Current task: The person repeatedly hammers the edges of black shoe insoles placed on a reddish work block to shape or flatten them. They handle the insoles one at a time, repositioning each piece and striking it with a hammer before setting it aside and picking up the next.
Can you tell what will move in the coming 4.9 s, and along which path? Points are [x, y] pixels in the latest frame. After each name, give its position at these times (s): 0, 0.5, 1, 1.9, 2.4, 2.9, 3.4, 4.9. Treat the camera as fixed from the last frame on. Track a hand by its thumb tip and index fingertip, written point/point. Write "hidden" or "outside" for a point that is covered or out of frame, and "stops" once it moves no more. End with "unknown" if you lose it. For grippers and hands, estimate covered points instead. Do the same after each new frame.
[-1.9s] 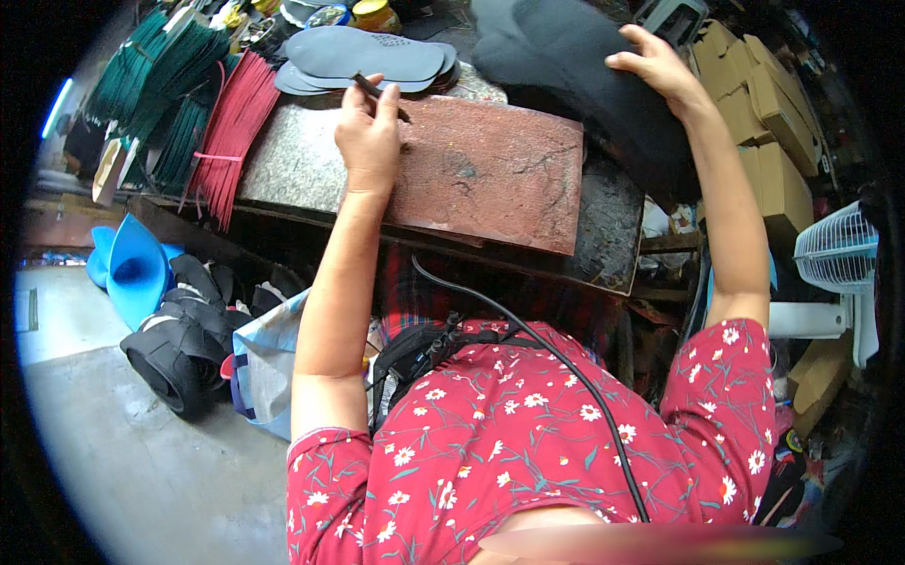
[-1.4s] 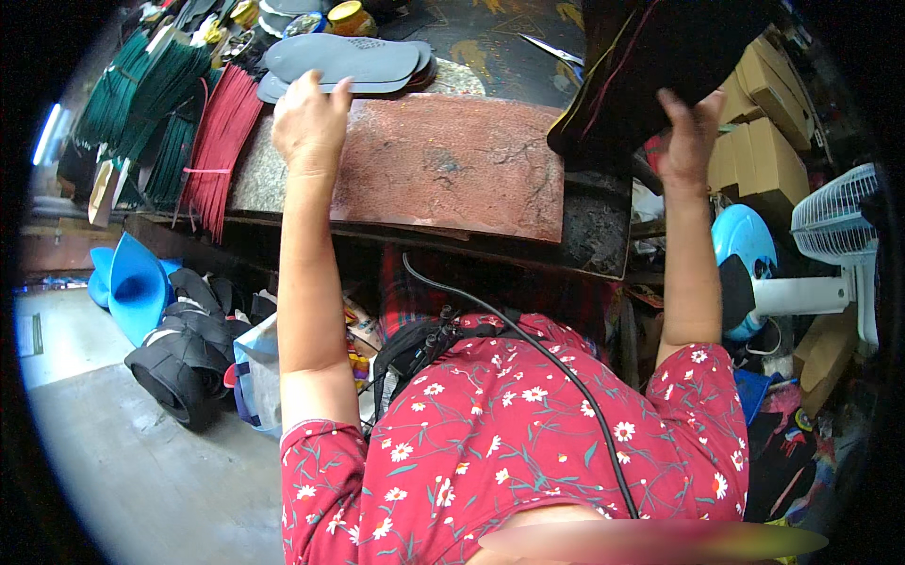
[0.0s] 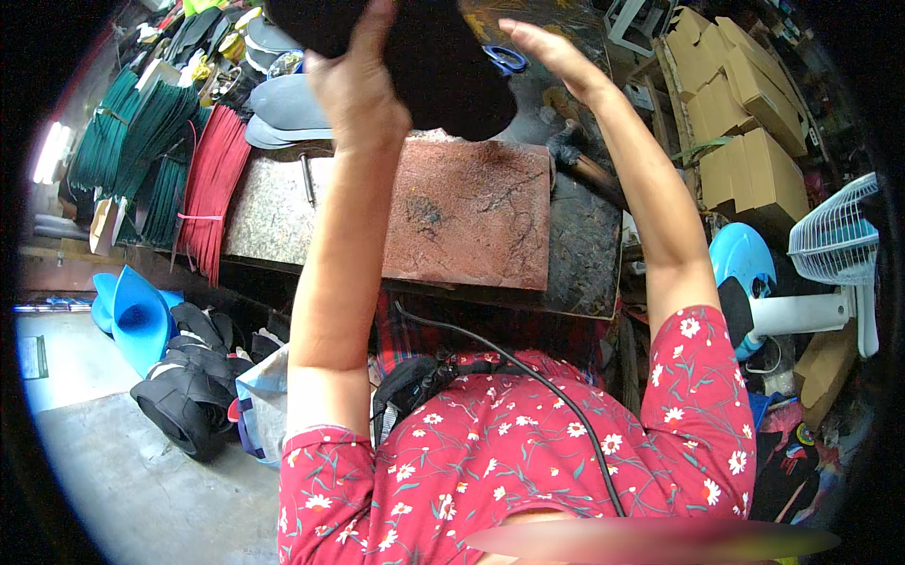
stack of black insoles with colored undersides: [410, 56] [492, 25] [533, 76] [549, 54] [522, 81] stops
black insole with red underside: hidden hidden hidden hidden [558, 50] [554, 24] [490, 191] [422, 187]
left hand: [381, 5]/[355, 1] [493, 31]/[458, 22] [510, 107]/[510, 42] [361, 173]/[344, 148] [323, 195]/[303, 190] [295, 194]/[299, 199] [329, 181]/[336, 172] [313, 183]/[318, 175]
right hand: [512, 45]/[504, 29] [524, 77]/[528, 27] [584, 111]/[571, 66] [596, 77]/[594, 82] [570, 87]/[583, 67] [607, 62]/[601, 44] [495, 249]/[502, 179] [511, 222]/[468, 180]

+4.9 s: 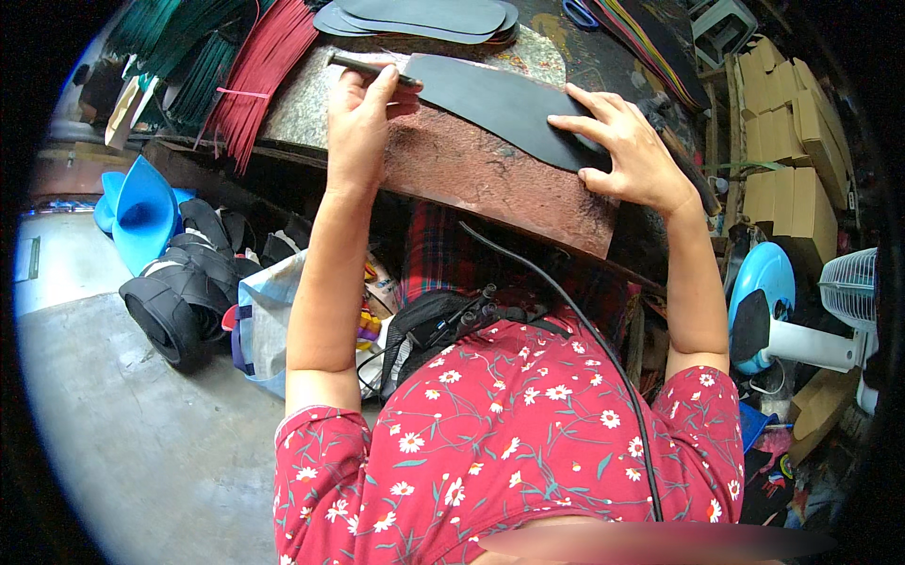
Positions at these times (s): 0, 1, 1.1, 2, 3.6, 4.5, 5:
metal hole punch: [371, 69] [453, 52] [453, 52] [478, 48] [504, 58] [509, 57] [475, 50]
claw hammer: [683, 158] [638, 101] [645, 64] [656, 43] [689, 82] [647, 106] [614, 117]
black insole with red underside: [506, 109] [535, 120] stops
left hand: [393, 70]/[398, 66] [468, 51]/[465, 50] [469, 51]/[464, 49] [494, 59]/[486, 46] [520, 60]/[511, 55] [525, 54]/[519, 54] [490, 51]/[484, 48]
right hand: [592, 168]/[559, 113] [646, 119]/[647, 88] [651, 97]/[655, 59] [635, 72]/[649, 23] [683, 114]/[699, 76] [639, 131]/[651, 100] [622, 143]/[632, 117]

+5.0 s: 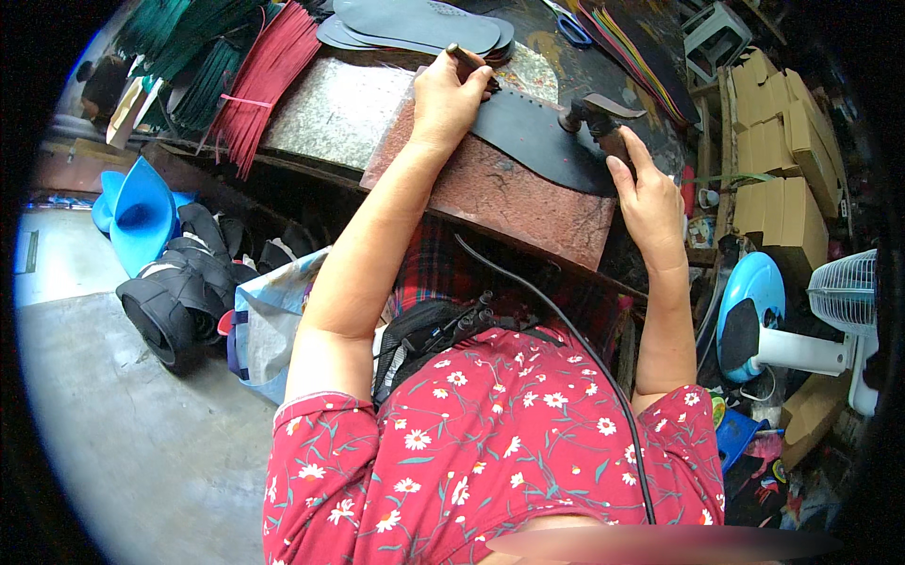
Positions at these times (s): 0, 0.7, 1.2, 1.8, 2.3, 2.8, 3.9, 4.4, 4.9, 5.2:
metal hole punch: [474, 66] [493, 66] [465, 69] [480, 67] [485, 67] [492, 68] [484, 58] [478, 67] [483, 68] [516, 71]
claw hammer: [605, 133] [607, 136] [634, 96] [622, 90] [634, 98] [636, 105] [617, 132] [691, 85] [670, 91] [603, 99]
left hand: [488, 68]/[483, 65] [505, 71]/[499, 65] [478, 70]/[470, 65] [491, 69]/[486, 63] [496, 68]/[494, 63] [505, 70]/[501, 66] [499, 54]/[497, 53] [493, 73]/[486, 64] [500, 73]/[491, 67] [516, 83]/[510, 73]
right hand: [613, 158]/[623, 132] [610, 158]/[620, 131] [637, 128]/[648, 92] [623, 118]/[634, 85] [634, 127]/[648, 97] [635, 129]/[650, 102] [623, 151]/[633, 125] [685, 121]/[693, 83] [668, 120]/[676, 86] [601, 126]/[614, 95]

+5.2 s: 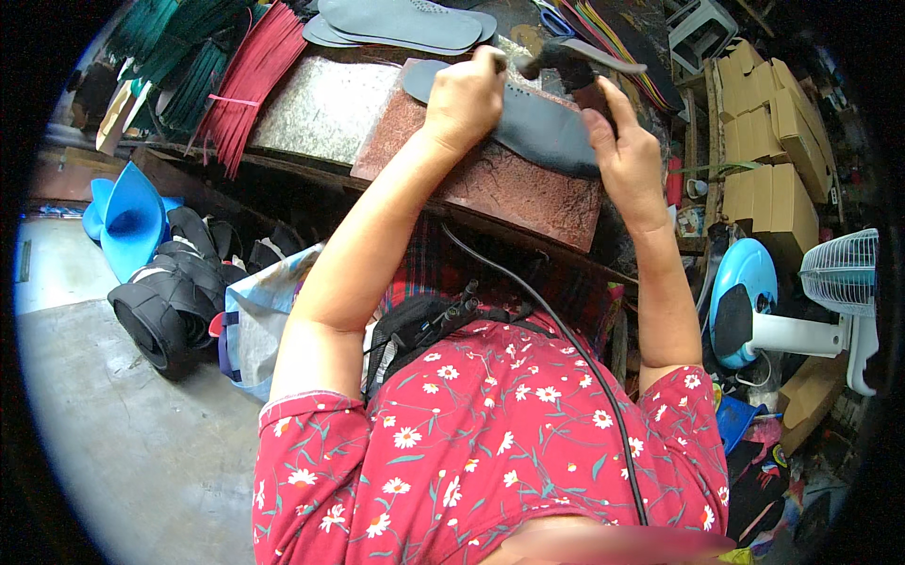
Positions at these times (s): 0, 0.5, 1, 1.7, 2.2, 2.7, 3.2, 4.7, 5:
metal hole punch: [499, 64] [518, 72] [522, 74] [461, 61] [470, 60] [473, 59] [519, 72] [457, 55] [466, 56]
claw hammer: [585, 88] [591, 92] [688, 97] [635, 83] [626, 92] [614, 101] [613, 94] [603, 112] [623, 90]
left hand: [500, 75]/[494, 66] [516, 85]/[510, 75] [526, 83]/[519, 69] [476, 64]/[468, 59] [486, 58]/[481, 57] [489, 59]/[484, 55] [520, 77]/[511, 65] [472, 50]/[469, 48] [485, 65]/[474, 59]
right hand: [584, 114]/[597, 83] [593, 115]/[607, 77] [676, 119]/[686, 77] [638, 108]/[642, 83] [623, 113]/[632, 92] [611, 118]/[623, 98] [608, 119]/[620, 90] [605, 128]/[615, 112] [625, 108]/[633, 79]

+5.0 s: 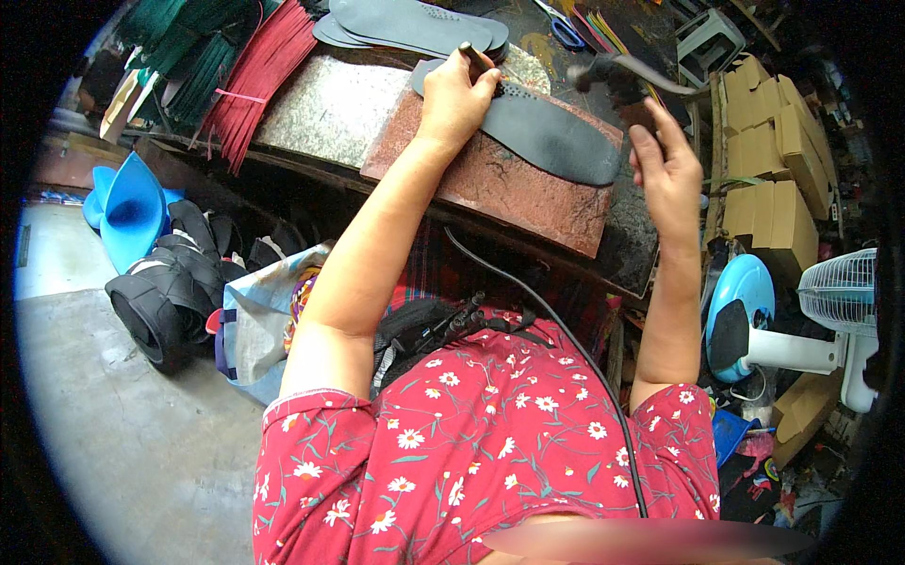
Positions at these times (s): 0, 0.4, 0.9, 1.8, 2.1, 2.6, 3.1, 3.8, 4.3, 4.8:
metal hole punch: [477, 62] [501, 67] [474, 56] [446, 76] [449, 79] [449, 77] [450, 79] [451, 76] [423, 74] [372, 83]
claw hammer: [632, 105] [700, 88] [650, 150] [657, 162] stops
stack of black insoles with colored undersides: [626, 42] [626, 42] [626, 42] [626, 42] [626, 42] [640, 54] [650, 34] [584, 28] [607, 66] [607, 66]
black insole with red underside: [526, 126] [526, 126] [526, 126] [425, 22] stops
black insole: hidden hidden hidden hidden hidden hidden hidden [602, 35] [607, 48] [522, 113]
left hand: [495, 73]/[485, 66] [509, 78]/[500, 68] [496, 59]/[486, 55] [461, 79]/[458, 74] [463, 78]/[459, 77] [461, 80]/[458, 77] [462, 79]/[458, 76] [464, 77]/[461, 75] [440, 71]/[431, 72] [386, 72]/[386, 71]
right hand: [634, 123]/[642, 94] [688, 108]/[702, 65] [648, 164]/[657, 138] [486, 40]/[488, 4] [635, 84]/[655, 68] [646, 71]/[664, 64] [655, 60]/[659, 42] [611, 31]/[582, 9] [622, 96]/[636, 60] [568, 178]/[557, 129]

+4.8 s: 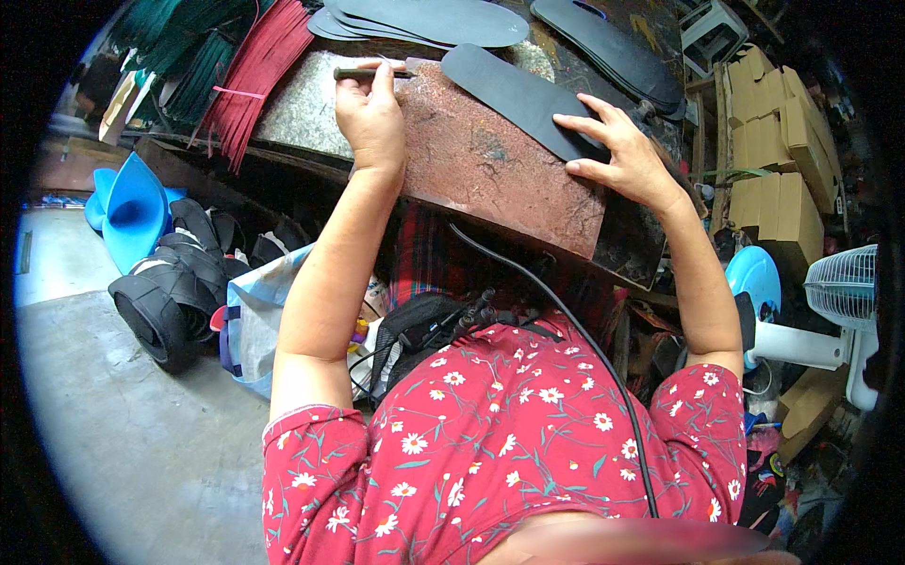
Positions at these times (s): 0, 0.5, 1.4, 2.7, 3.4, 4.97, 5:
metal hole punch: [372, 75] [419, 62] [473, 58] [472, 56] [497, 54] [506, 64] [510, 66]
claw hammer: [676, 171] [676, 171] [693, 75] [610, 117] [698, 81] [638, 109] [647, 106]
black insole: [526, 102] [515, 113] [540, 131] stops
left hand: [386, 64]/[386, 62] [437, 61]/[431, 59] [490, 61]/[480, 53] [487, 54]/[483, 52] [509, 62]/[498, 52] [525, 66]/[518, 62] [523, 66]/[518, 62]
right hand: [573, 168]/[561, 119] [567, 168]/[552, 130] [694, 79]/[683, 48] [616, 112]/[615, 115] [686, 77]/[679, 48] [635, 113]/[641, 100] [643, 113]/[648, 101]

